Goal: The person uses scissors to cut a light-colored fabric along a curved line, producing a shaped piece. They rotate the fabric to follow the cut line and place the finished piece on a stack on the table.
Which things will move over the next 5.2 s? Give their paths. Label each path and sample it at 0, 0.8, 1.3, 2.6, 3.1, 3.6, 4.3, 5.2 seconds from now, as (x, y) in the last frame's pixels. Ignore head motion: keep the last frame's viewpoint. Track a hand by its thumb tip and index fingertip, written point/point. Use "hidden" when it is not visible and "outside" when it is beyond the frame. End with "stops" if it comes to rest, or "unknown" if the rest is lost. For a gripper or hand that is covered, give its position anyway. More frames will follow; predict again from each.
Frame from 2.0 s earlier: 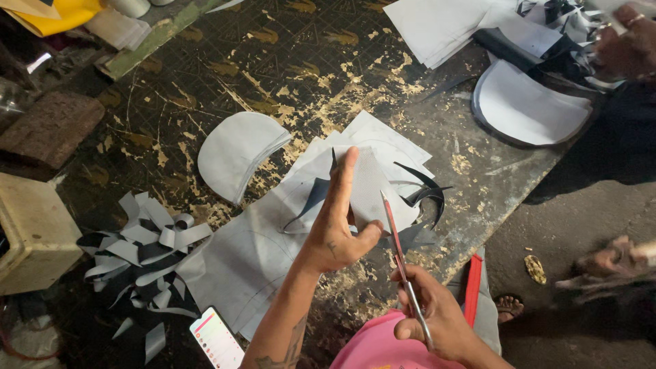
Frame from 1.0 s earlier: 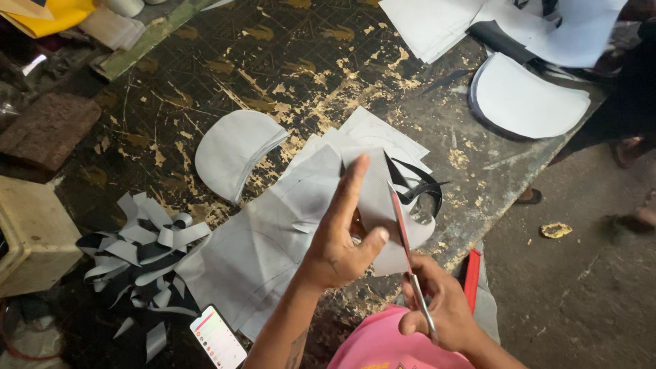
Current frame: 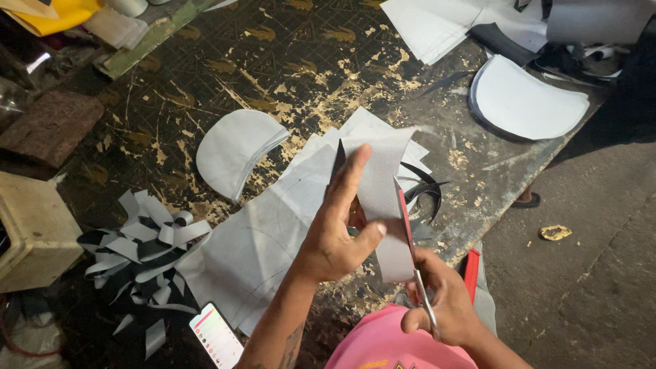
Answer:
long gray fabric strip: (383, 197) (388, 184) (403, 164) (388, 185) (377, 177) (374, 174) (377, 163) (380, 167)
left hand: (376, 225)/(361, 148) (369, 203)/(365, 154) (382, 227)/(369, 149) (383, 222)/(367, 152) (378, 216)/(366, 140) (386, 212)/(370, 146) (377, 212)/(365, 139) (378, 214)/(366, 142)
right hand: (413, 327)/(399, 259) (390, 315)/(401, 263) (401, 317)/(403, 258) (391, 307)/(402, 262) (399, 318)/(401, 257) (387, 306)/(400, 261) (388, 311)/(401, 256) (393, 317)/(400, 252)

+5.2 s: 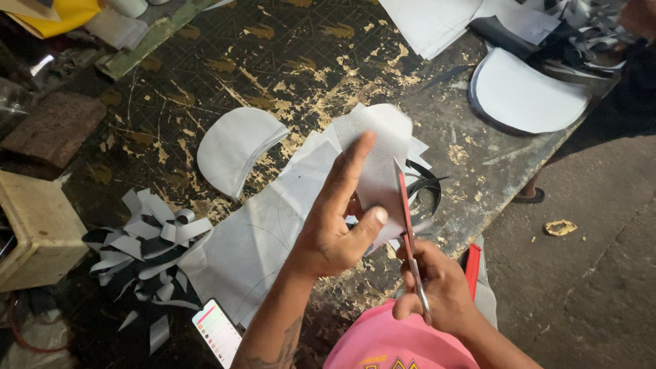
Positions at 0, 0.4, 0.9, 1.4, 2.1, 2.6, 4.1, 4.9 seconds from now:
large metal scissors: (410, 246) (419, 246) (415, 235) (437, 218) (464, 247) (464, 256) (460, 199) (419, 256)
long gray fabric strip: (379, 164) (398, 191) (367, 197) outside (170, 208) stops
small gray fabric offcut: hidden hidden hidden hidden (374, 235) (373, 236) (412, 248) (396, 188)
left hand: (377, 211)/(363, 138) (391, 233)/(384, 164) (366, 231)/(365, 185) outside (368, 266)/(367, 233) (362, 255)/(362, 232) (404, 273)/(395, 239) (391, 223)/(382, 162)
right hand: (394, 314)/(401, 249) (412, 308)/(403, 248) (398, 290)/(407, 250) (427, 269)/(433, 242) (447, 289)/(454, 268) (447, 297)/(455, 282) (435, 244)/(431, 223) (411, 326)/(409, 263)

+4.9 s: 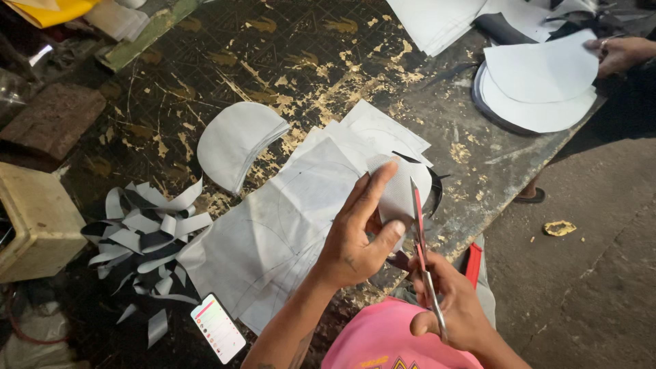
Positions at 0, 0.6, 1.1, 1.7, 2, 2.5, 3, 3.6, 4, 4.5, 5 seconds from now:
large metal scissors: (422, 258) (421, 260) (420, 259) (411, 274) (401, 274) (397, 277) (399, 275) (396, 256) (424, 251) (432, 247) (492, 246)
small gray fabric offcut: (402, 190) (402, 188) (391, 202) (346, 220) (341, 220) (342, 224) (313, 153) (335, 164) (339, 216) (172, 218) hidden
left hand: (396, 225)/(388, 163) (394, 221)/(384, 162) (394, 230)/(381, 165) (345, 223)/(354, 220) (335, 230)/(347, 227) (333, 238)/(347, 233) (328, 182)/(285, 128) (363, 180)/(307, 144) (339, 224)/(331, 191) (183, 232)/(143, 215) (384, 267)/(378, 225)
right hand: (413, 330)/(411, 264) (399, 322)/(409, 267) (401, 314)/(407, 273) (466, 318)/(417, 307) (472, 307)/(407, 308) (433, 308)/(407, 310) (441, 335)/(392, 305) (439, 302)/(394, 299) (439, 287)/(410, 282) (450, 279)/(424, 272) (477, 282)/(468, 266)

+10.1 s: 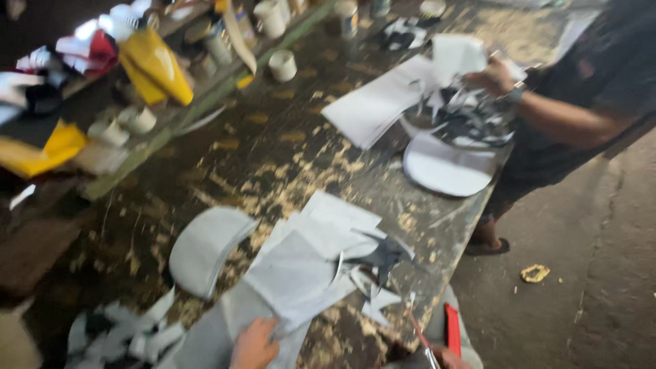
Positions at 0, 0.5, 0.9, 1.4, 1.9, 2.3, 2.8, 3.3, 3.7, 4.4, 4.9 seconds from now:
large metal scissors: hidden (433, 350) (434, 345) (384, 293) (370, 265) (368, 237) (381, 325) (382, 320) (381, 317) (382, 310) (388, 304)
gray fabric sheet with curved outline: (261, 307) (241, 312) (233, 318) (267, 325) (264, 324) (256, 295) (249, 244) (262, 251) (260, 251) (262, 246) (282, 252)
left hand: (279, 334)/(280, 313) (296, 318)/(295, 298) (297, 296)/(297, 288) (333, 339)/(341, 324) (340, 362)/(369, 346) (340, 312)/(340, 293) (323, 276)/(321, 266) (334, 283)/(335, 278) (331, 281)/(325, 272) (331, 279)/(333, 276) (348, 299)/(345, 288)

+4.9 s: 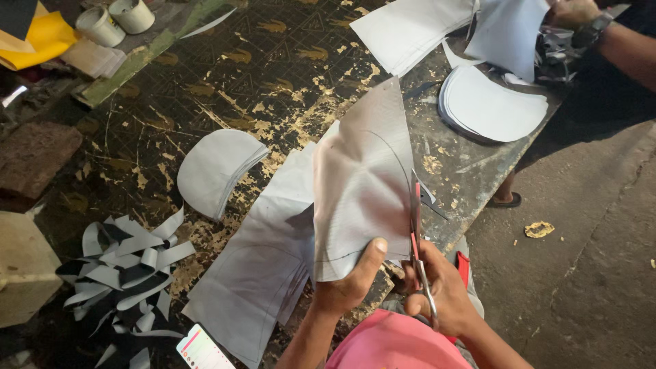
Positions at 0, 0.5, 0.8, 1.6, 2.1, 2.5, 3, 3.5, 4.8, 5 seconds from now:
large metal scissors: (416, 251) (416, 244) (414, 244) (421, 236) (420, 231) (411, 229) (366, 257) (392, 261) (422, 249) (420, 244)
gray fabric sheet with curved outline: (361, 184) (361, 183) (359, 182) (373, 202) (373, 200) (361, 202) (313, 199) (301, 177) (354, 183) (351, 181)
left hand: (380, 243)/(376, 231) (371, 240)/(365, 225) (367, 240)/(363, 228) (361, 258)/(357, 226) (355, 260)/(353, 235) (338, 257)/(335, 228) (387, 230)/(381, 210) (357, 233)/(350, 214) (335, 239)/(327, 203) (331, 236)/(323, 197)
right hand: (412, 309)/(400, 252) (395, 300)/(403, 262) (392, 301)/(402, 263) (410, 295)/(407, 256) (410, 297)/(407, 256) (402, 298)/(404, 257) (383, 291)/(378, 269) (395, 302)/(393, 268) (416, 320)/(407, 259) (414, 319)/(407, 261)

